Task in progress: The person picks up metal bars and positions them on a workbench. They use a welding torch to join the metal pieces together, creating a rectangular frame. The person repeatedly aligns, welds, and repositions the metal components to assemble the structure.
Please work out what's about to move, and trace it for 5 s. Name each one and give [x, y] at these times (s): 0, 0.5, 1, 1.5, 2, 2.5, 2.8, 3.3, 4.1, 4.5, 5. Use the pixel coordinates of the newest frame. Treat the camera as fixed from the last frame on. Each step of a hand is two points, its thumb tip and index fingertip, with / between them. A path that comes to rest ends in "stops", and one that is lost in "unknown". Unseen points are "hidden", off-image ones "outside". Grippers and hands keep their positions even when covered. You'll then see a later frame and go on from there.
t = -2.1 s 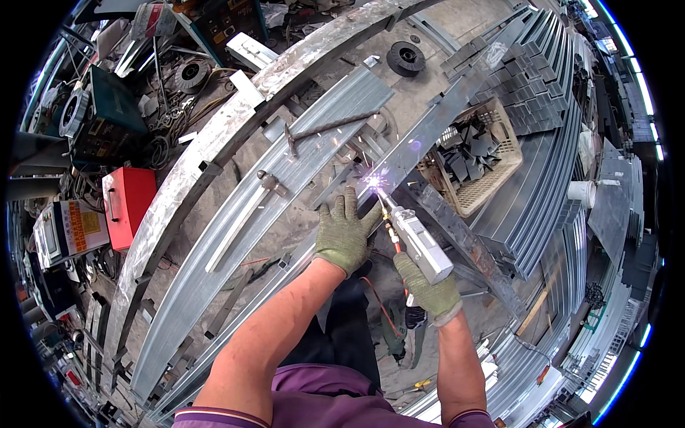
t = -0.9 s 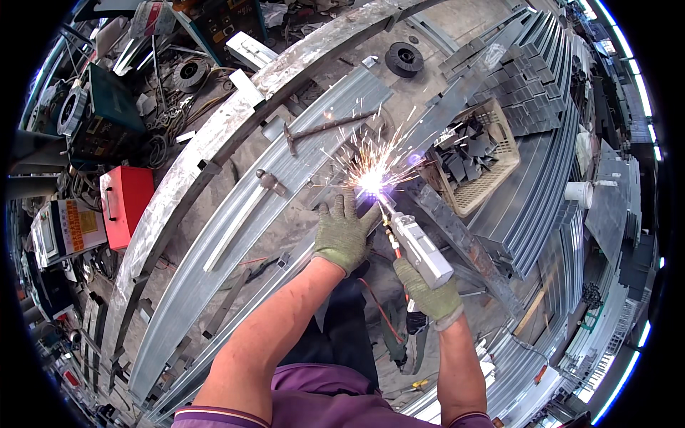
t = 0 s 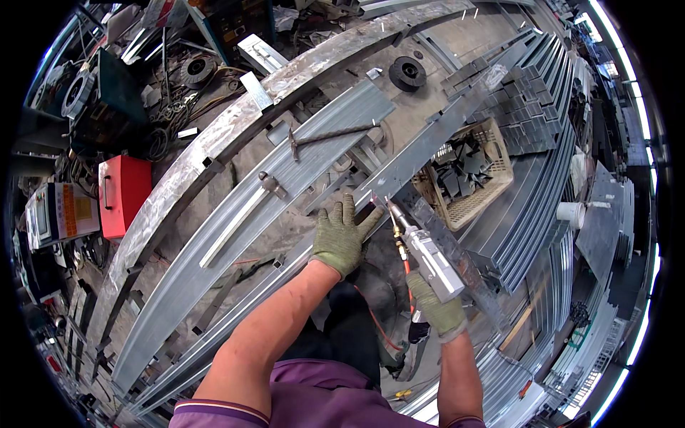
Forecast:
silver handheld welding torch: [431, 262] [471, 234] [470, 218] [451, 212] [452, 211] [451, 209] [452, 209] [455, 210] [457, 212] [469, 235] [459, 271]
left hand: [366, 239]/[380, 206] [360, 241]/[370, 207] [349, 253]/[320, 215] [352, 253]/[322, 216] [352, 253]/[322, 216] [348, 253]/[322, 217] [350, 252]/[320, 215] [344, 251]/[320, 216] [349, 253]/[320, 218] [349, 254]/[318, 218] [350, 248]/[319, 218]
right hand: [409, 281]/[413, 266] [460, 263]/[455, 239] [474, 237]/[468, 222] [462, 228]/[458, 215] [466, 225]/[458, 213] [465, 223]/[453, 209] [465, 224]/[452, 209] [467, 223]/[453, 210] [468, 224]/[463, 212] [470, 255]/[466, 242] [449, 287]/[451, 280]

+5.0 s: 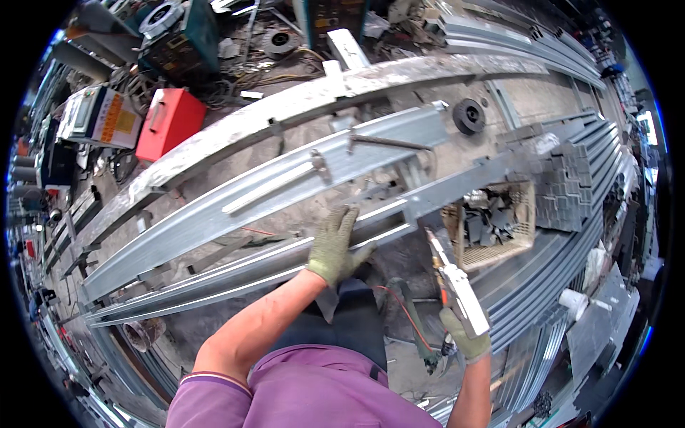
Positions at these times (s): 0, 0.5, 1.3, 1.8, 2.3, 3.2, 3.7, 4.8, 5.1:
silver handheld welding torch: [461, 296] [393, 319] [305, 304] [132, 291] [97, 249] [123, 250] [98, 266] stops
ball-peen hammer with silver handle: [278, 185] [291, 183] [157, 325] [173, 371] [136, 356] [96, 308] [89, 306] [97, 301] [70, 296]
short galvanized channel piece: hidden hidden hidden [84, 289] [84, 289] [84, 289] [84, 289] [88, 291] [76, 302]
left hand: [370, 246]/[354, 209] [274, 193]/[273, 187] [172, 335]/[179, 341] [188, 379]/[194, 381] [151, 368]/[156, 369] [103, 323]/[108, 321] [93, 319]/[96, 315] [91, 291]/[95, 288] [83, 302]/[86, 300]
right hand: [444, 314]/[449, 309] [371, 331]/[380, 321] [316, 320]/[312, 305] [148, 309]/[149, 298] [99, 267]/[106, 255] [131, 263]/[133, 249] [89, 294]/[93, 293] [100, 302]/[102, 300] [72, 297]/[74, 295]

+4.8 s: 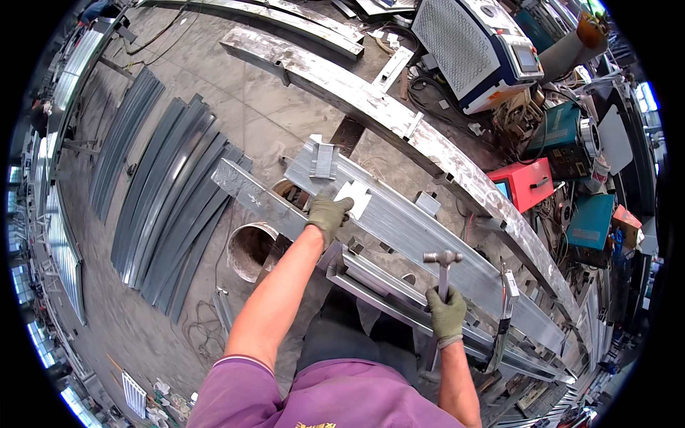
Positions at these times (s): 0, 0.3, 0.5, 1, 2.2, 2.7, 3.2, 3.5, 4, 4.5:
ball-peen hammer with silver handle: [442, 294] [460, 265] [422, 259] [431, 267] [430, 296] [429, 296] [379, 281] [375, 277] [382, 278] [412, 278]
short galvanized channel piece: [353, 199] [364, 221] [376, 236] [340, 250] [335, 257] [336, 255] [335, 253] [334, 253] [336, 254] [335, 261]
left hand: [353, 201]/[342, 193] [359, 224]/[360, 225] [373, 241]/[375, 241] [336, 257]/[336, 250] [343, 271]/[334, 256] [345, 269]/[334, 257] [348, 269]/[336, 258] [353, 266]/[335, 257] [358, 268]/[335, 258] [356, 275]/[330, 263]
right hand: [431, 291]/[435, 290] [451, 262]/[451, 262] [419, 258]/[426, 255] [422, 265]/[429, 264] [422, 293]/[431, 290] [420, 292]/[428, 286] [372, 286]/[378, 270] [368, 282]/[374, 264] [376, 280]/[380, 263] [403, 274]/[403, 276]

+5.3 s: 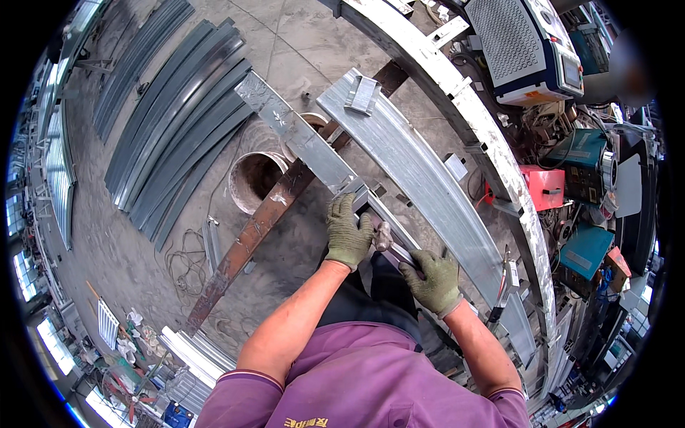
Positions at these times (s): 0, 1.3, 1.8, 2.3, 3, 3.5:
ball-peen hammer with silver handle: [412, 264] [415, 263] [413, 260] [413, 245] [409, 238] [414, 257]
right hand: [404, 268]/[412, 255] [406, 267]/[412, 256] [405, 264]/[413, 259] [405, 251]/[413, 242] [400, 241]/[407, 235] [404, 259]/[409, 251]

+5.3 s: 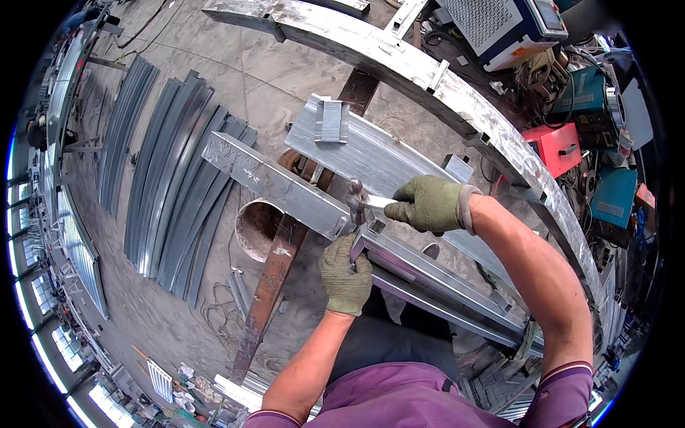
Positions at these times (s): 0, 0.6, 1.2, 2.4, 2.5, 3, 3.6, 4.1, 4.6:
silver handheld welding torch: [545, 266] [545, 266] [545, 266] [547, 276] [544, 293] [424, 327] [409, 313] stops
ball-peen hammer with silver handle: [398, 207] [442, 202] stops
short galvanized channel piece: [356, 244] [357, 243] [348, 245] [344, 229] [350, 230] [367, 232] stops
left hand: [359, 258]/[353, 236] [361, 255]/[354, 234] [337, 241]/[349, 234] [345, 244]/[341, 225] [350, 245]/[346, 225] [368, 247]/[363, 227] stops
right hand: [387, 212]/[405, 219] [430, 204]/[433, 192] [503, 262]/[508, 248] [534, 288]/[532, 284] [527, 307]/[524, 301] [407, 345]/[414, 328] [393, 332]/[400, 316] [388, 330]/[397, 313] [386, 330]/[396, 313]

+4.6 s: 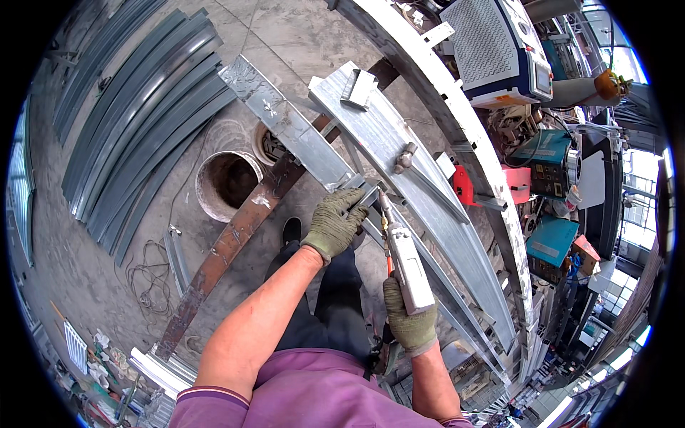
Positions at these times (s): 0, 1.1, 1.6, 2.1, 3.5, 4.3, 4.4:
silver handheld welding torch: [408, 266] [399, 267] [400, 270] [399, 272] [412, 275] [429, 279] [429, 280]
left hand: [364, 210]/[362, 192] [366, 210]/[366, 189] [366, 207]/[366, 190] [366, 208]/[365, 191] [364, 210]/[361, 193] [358, 218]/[350, 205] [355, 213]/[348, 205]
right hand: [385, 286]/[395, 270] [378, 284]/[384, 277] [378, 286]/[385, 279] [374, 291]/[384, 276] [390, 293]/[395, 282] [405, 297]/[412, 283] [405, 298]/[411, 286]

